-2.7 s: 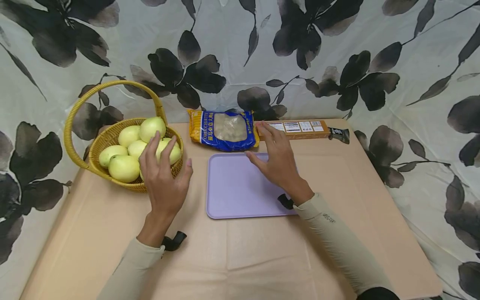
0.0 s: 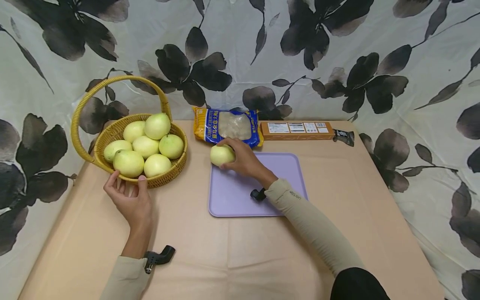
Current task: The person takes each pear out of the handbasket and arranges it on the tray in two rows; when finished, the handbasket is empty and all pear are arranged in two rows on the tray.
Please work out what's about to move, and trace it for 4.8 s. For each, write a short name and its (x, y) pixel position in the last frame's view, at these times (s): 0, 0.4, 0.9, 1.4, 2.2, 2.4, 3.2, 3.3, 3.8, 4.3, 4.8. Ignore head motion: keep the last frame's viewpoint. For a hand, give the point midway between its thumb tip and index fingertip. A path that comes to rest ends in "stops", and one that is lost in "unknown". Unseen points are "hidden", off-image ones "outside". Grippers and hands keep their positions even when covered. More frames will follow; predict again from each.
green pear with stem: (171, 146) (171, 146) (171, 146) (171, 146) (167, 144) (170, 139) (234, 141) (240, 144) (249, 156) stops
right hand: (217, 156) (218, 157) (208, 147) (171, 139) (163, 133) (168, 126) (234, 127) (241, 130) (250, 144) (250, 143) (219, 137)

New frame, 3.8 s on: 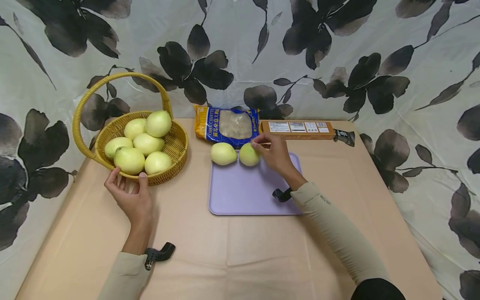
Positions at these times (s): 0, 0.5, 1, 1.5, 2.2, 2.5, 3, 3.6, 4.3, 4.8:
pale green pear: (158, 123) (158, 123) (158, 123) (158, 123) (157, 125) (156, 125) (158, 126) (174, 129) (233, 132) (270, 140)
right hand: (251, 142) (251, 142) (220, 135) (174, 130) (149, 123) (148, 124) (151, 125) (169, 129) (229, 134) (268, 140)

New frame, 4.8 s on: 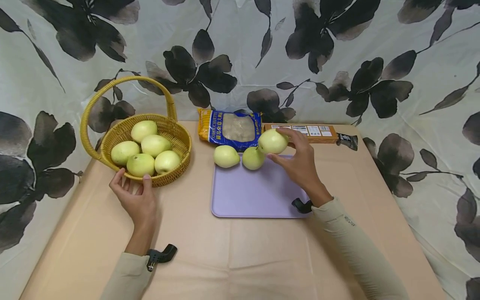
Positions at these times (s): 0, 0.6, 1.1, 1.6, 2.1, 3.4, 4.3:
pale green pear: (272, 142) (280, 157) stops
right hand: (271, 143) (279, 156) (276, 157) (276, 160) (278, 161) (226, 146) (157, 159)

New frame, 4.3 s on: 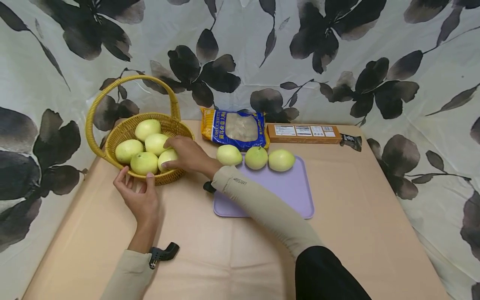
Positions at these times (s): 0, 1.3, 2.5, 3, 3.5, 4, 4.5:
pale green pear: (169, 161) (183, 147) (296, 150) (302, 161) (299, 159) stops
right hand: (160, 158) (177, 146) (296, 149) (303, 159) (298, 158) (279, 140) (218, 132)

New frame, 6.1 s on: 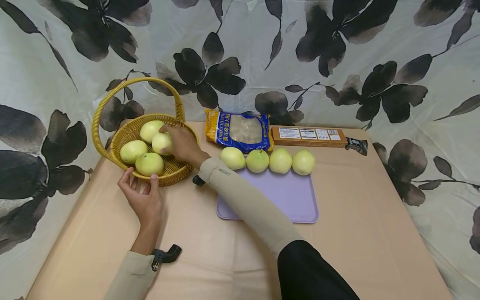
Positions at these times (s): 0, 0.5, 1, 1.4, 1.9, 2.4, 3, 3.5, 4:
pale green pear: (163, 143) (172, 146) (210, 171) (227, 183) stops
green pear with dark spot: (149, 164) (149, 164) (149, 164) (149, 164) (149, 164) (149, 164) (149, 164) (147, 164) (150, 154)
right hand: (157, 141) (167, 144) (208, 171) (224, 184) (226, 183) (199, 169) (148, 156) (138, 161) (141, 151)

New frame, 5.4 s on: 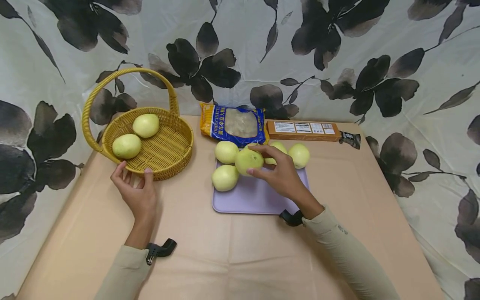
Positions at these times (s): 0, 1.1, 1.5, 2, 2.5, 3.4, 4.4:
green pear with dark spot: (249, 162) (253, 175) stops
pale green pear: (127, 146) (127, 146) (127, 146) (127, 146) (127, 146) (131, 151) (188, 155)
right hand: (247, 160) (243, 162) (192, 152) (142, 143) (120, 141) (121, 152) (180, 159)

